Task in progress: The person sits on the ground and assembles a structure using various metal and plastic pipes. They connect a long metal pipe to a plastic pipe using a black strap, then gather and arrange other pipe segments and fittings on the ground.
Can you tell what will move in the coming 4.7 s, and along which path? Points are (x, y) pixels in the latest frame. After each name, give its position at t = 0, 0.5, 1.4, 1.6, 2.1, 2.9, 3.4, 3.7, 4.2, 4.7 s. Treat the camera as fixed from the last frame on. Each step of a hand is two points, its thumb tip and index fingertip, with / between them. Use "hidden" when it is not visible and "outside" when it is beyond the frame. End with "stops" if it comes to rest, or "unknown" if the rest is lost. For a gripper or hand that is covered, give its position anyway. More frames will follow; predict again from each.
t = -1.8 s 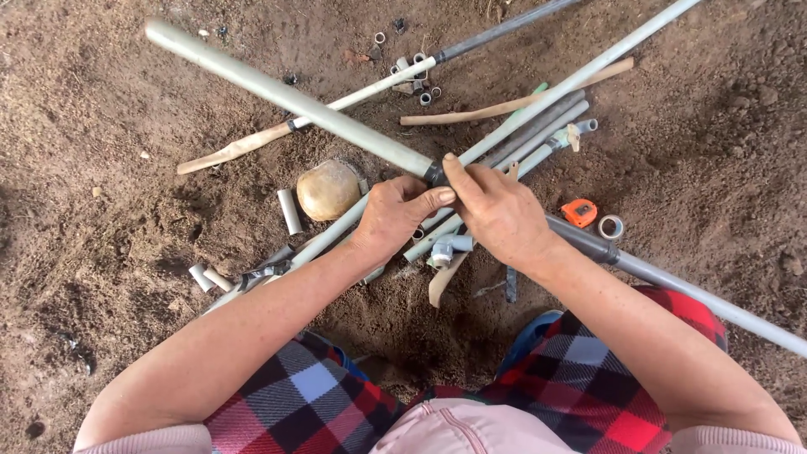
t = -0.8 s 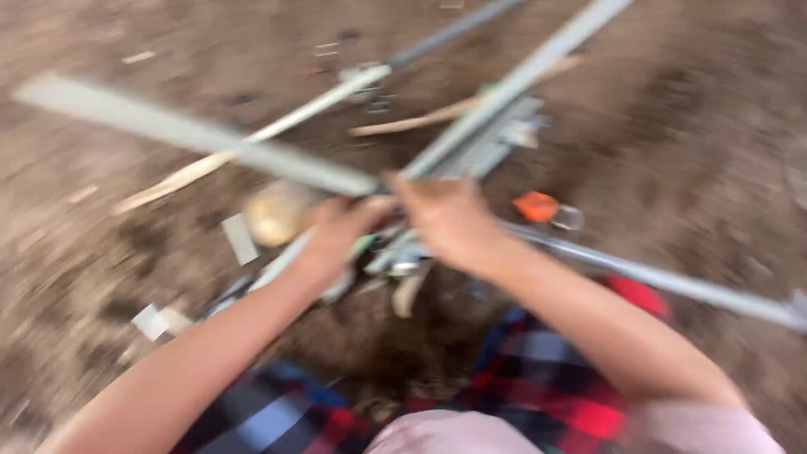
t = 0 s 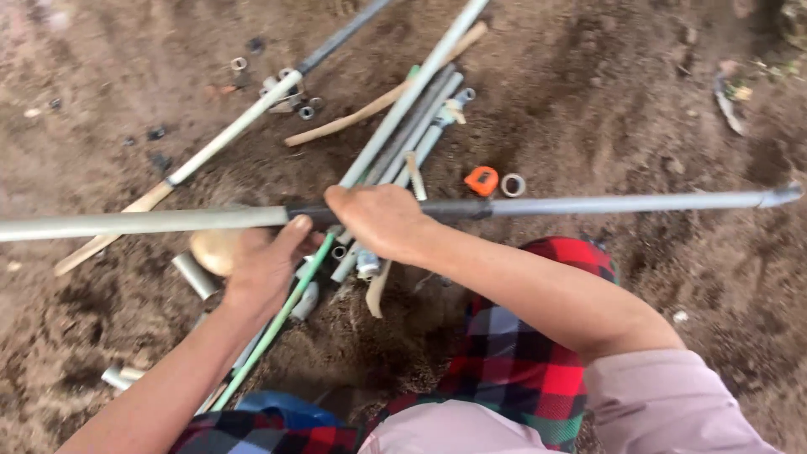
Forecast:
long joined pale green and gray pipe: (448, 209) (446, 186) (479, 187) (472, 193) (494, 146) (493, 147) (510, 150) (488, 147) (504, 150) (484, 149)
black rubber strap: (180, 354) (180, 354) (180, 354) (180, 354) (180, 354) (180, 354) (180, 354) (180, 354) (208, 337) (194, 338)
left hand: (301, 224)/(301, 224) (297, 280)/(283, 223) (350, 270)/(337, 252) (360, 295)/(338, 297) (266, 302)/(255, 276) (290, 307)/(287, 299) (314, 295)/(305, 280) (308, 310)/(300, 291) (228, 341)/(216, 334) (190, 350)/(193, 343)
right hand: (350, 215)/(344, 207) (351, 220)/(356, 232) (374, 226)/(374, 231) (369, 237)/(367, 245) (420, 181)/(412, 179) (456, 186)/(447, 171) (398, 241)/(372, 214) (349, 271)/(328, 258) (376, 268)/(368, 257) (405, 258)/(392, 240)

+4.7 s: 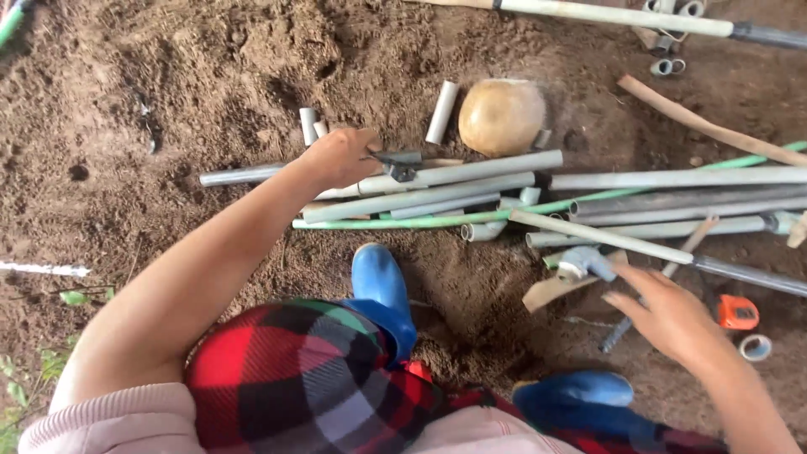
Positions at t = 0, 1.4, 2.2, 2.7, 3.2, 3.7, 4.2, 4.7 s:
thick gray plastic pipe: (410, 179) (419, 211) (511, 243) (547, 253) (558, 255) (535, 231) (451, 180) (582, 243)
gray elbow fitting: hidden (246, 212) (296, 163) (329, 141) (356, 138) (323, 115) (335, 139) (348, 163)
left hand: (370, 162)/(370, 156) (350, 223)/(345, 209) (429, 214)/(434, 199) (450, 210)/(457, 197) (465, 196)/(482, 176) (486, 208)/(489, 191) (407, 186)/(419, 160) (514, 223)/(511, 217)
right hand: (617, 303)/(614, 268) (667, 323)/(676, 288) (678, 328)/(694, 270) (644, 327)/(668, 319) (640, 321)/(659, 321) (604, 302)/(622, 273) (646, 306)/(663, 290) (625, 295)/(648, 241)

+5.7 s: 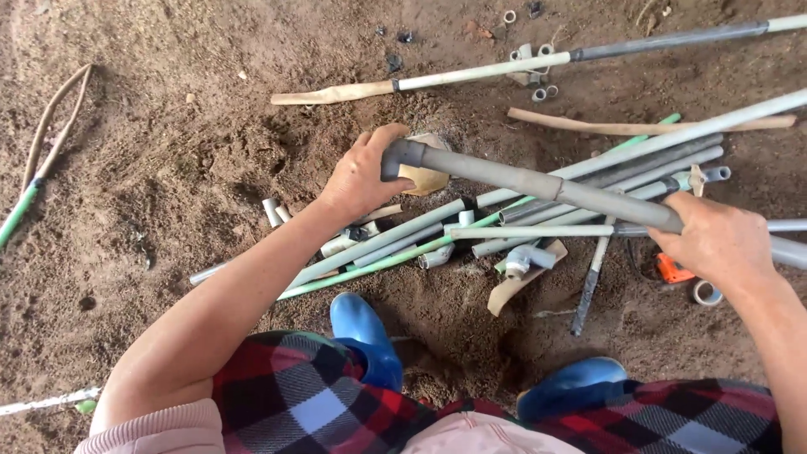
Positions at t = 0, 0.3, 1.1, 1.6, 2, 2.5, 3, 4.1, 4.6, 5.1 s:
long joined pale green and gray pipe: (643, 228) (643, 228) (643, 228) (643, 228) (643, 228) (643, 228) (643, 228) (679, 228) (741, 215) outside
thick gray plastic pipe: (605, 203) (608, 202) (616, 199) (613, 199) (656, 182) (611, 205) (649, 177) (338, 213) (293, 233) (308, 225)
gray elbow fitting: (397, 156) (394, 166) hidden hidden (322, 209) (322, 209) hidden hidden hidden hidden
short wooden stick: hidden hidden (428, 158) (406, 169) (378, 177) (433, 204) stops
left hand: (405, 188)/(403, 126) (389, 182)/(391, 152) (353, 181)/(339, 127) (404, 177)/(409, 167) (335, 194)/(325, 199) (448, 215)/(456, 160) (378, 188)/(382, 183) (408, 199)/(406, 190) (375, 234)/(368, 221) (384, 233)/(379, 216)
right hand: (658, 230)/(684, 231) (671, 220)/(691, 213) (671, 220)/(694, 214) (668, 204)/(682, 198) (711, 204)/(728, 201) (655, 209)/(669, 209) (675, 209)/(699, 205) (480, 248)/(477, 231) (513, 238)/(505, 222) (522, 234)/(506, 213)

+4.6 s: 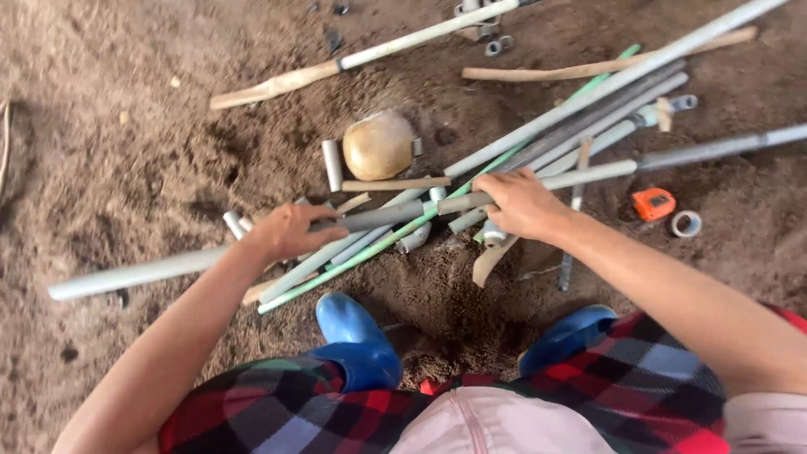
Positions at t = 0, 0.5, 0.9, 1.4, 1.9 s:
long joined pale green and gray pipe: (712, 149) (777, 161) outside outside (773, 150)
thick gray plastic pipe: (258, 246) (266, 237) (261, 257) (274, 239) (273, 235)
left hand: (344, 230)/(337, 217) (349, 230)/(343, 212) (353, 241)/(335, 223) (360, 231)/(347, 207) (364, 251)/(367, 192)
right hand: (490, 207)/(479, 191) (496, 202)/(476, 183) (492, 195)/(470, 179) (492, 194)/(470, 175) (464, 202)/(448, 178)

